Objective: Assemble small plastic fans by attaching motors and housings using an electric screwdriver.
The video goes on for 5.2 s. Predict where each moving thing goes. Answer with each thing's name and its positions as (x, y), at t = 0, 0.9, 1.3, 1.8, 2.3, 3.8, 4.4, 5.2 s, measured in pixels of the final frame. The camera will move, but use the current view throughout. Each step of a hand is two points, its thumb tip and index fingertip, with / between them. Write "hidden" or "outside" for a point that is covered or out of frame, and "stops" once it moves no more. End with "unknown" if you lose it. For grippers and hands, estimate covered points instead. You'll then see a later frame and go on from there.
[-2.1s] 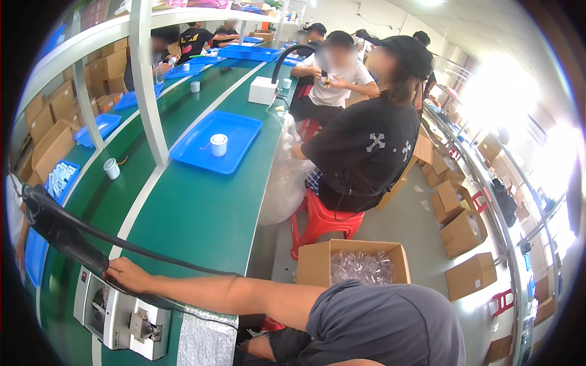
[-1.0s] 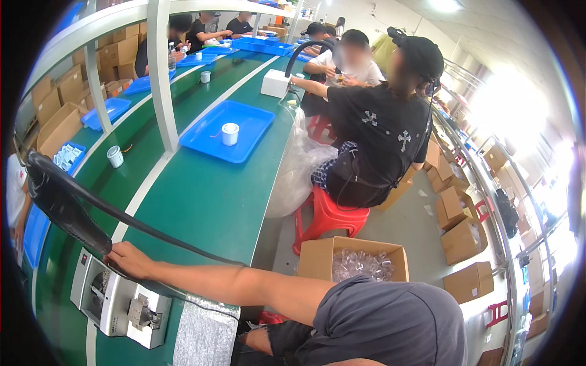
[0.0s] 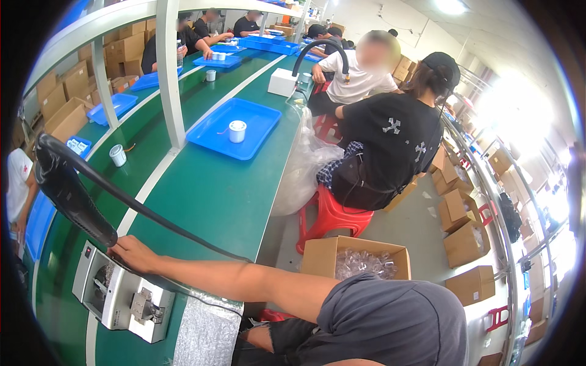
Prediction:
right hand: (111, 243)/(114, 255) (112, 243)/(115, 253) (114, 242)/(119, 252) (113, 243)/(116, 254) (110, 241)/(117, 252) (115, 233)/(123, 252) stops

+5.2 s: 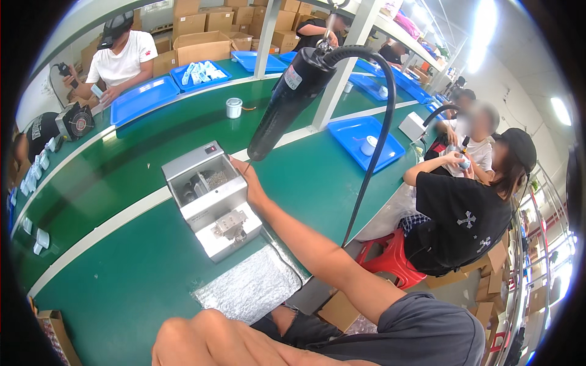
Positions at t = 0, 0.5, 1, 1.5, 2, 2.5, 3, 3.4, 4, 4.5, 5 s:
right hand: (231, 156)/(223, 174) (231, 156)/(227, 176) (232, 155)/(226, 174) (234, 155)/(223, 173) (237, 160)/(225, 159) (136, 232)/(127, 215) (121, 201)/(115, 195) (210, 160)/(207, 169) (210, 177)/(207, 172) (250, 229)/(254, 204) (358, 166)/(362, 158)

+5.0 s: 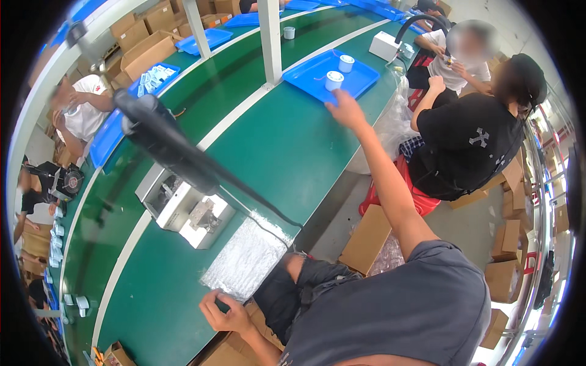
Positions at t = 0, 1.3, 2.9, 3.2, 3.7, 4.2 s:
blue plastic tray: (331, 78) (331, 78) (331, 78) (331, 78) (331, 84) (311, 57)
round light blue fan motor head: (334, 81) (327, 103) (278, 191) stops
round light blue fan motor head: (346, 63) hidden (272, 163) (276, 157) stops
left hand: (218, 297)/(217, 294) (222, 300)/(221, 294) (206, 298)/(206, 293) (208, 293)/(209, 289) (211, 296)/(211, 292) (210, 300)/(209, 300)
right hand: (325, 106)/(328, 96) (317, 112)/(329, 92) (285, 205)/(274, 174) (280, 207)/(271, 171) (348, 113)/(361, 106) (315, 77)/(324, 79)

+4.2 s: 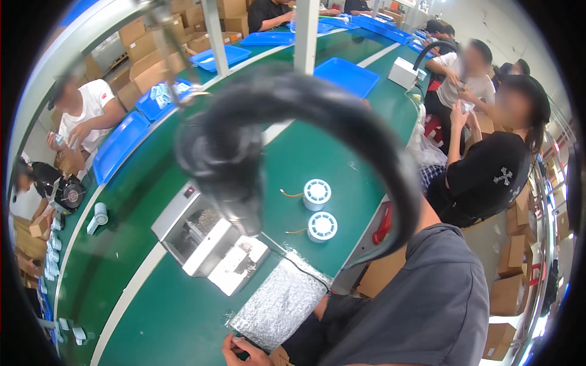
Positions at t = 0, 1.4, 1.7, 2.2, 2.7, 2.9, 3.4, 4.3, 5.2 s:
thin white packing sheet: outside outside outside outside outside outside outside outside (337, 349)
left hand: (236, 338)/(234, 337) (228, 330)/(227, 332) (233, 328)/(232, 323) (206, 318)/(205, 309) outside outside outside outside outside
right hand: (344, 101)/(352, 104) (369, 146)/(381, 131) (387, 153)/(388, 143) (326, 196)/(312, 168) (327, 178)/(317, 155) (328, 173)/(320, 159) (399, 155)/(362, 145) outside (356, 316)/(342, 322)

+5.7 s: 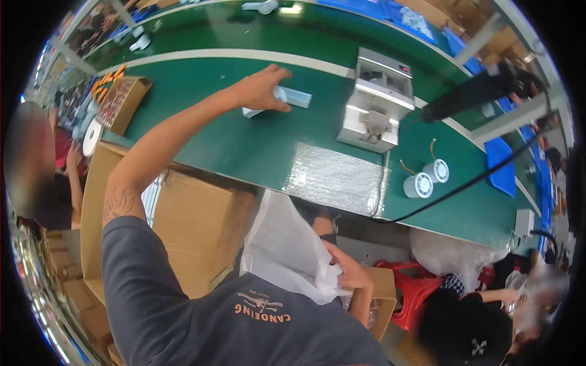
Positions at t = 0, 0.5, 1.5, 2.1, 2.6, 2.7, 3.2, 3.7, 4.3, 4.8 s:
thin white packing sheet: (286, 249) (381, 250) (505, 233) (508, 227) (511, 224) (512, 223) hidden hidden hidden hidden
light blue fan handle housing: (141, 283) (141, 283) (108, 132) (238, 96) (239, 106) stops
light blue fan handle housing: hidden (148, 171) (148, 171) (148, 171) (148, 171) (148, 171) (157, 165) (173, 148) (281, 141) (282, 140)
left hand: (281, 102)/(285, 78) (124, 251)/(110, 250) (100, 119)/(101, 115) (229, 95)/(239, 90) (159, 110)/(160, 111) (135, 155)/(138, 154) (154, 171)/(154, 163) (166, 137)/(176, 131) (136, 172)/(139, 171) (150, 178)/(153, 173)
right hand: (326, 281)/(317, 243) (392, 273)/(393, 266) (465, 280)/(468, 275) (490, 269)/(494, 265) (501, 253)/(504, 250) (503, 248)/(505, 245) (510, 242)/(513, 241) (398, 245)/(390, 233) (291, 152)/(293, 138) (299, 143)/(302, 126)

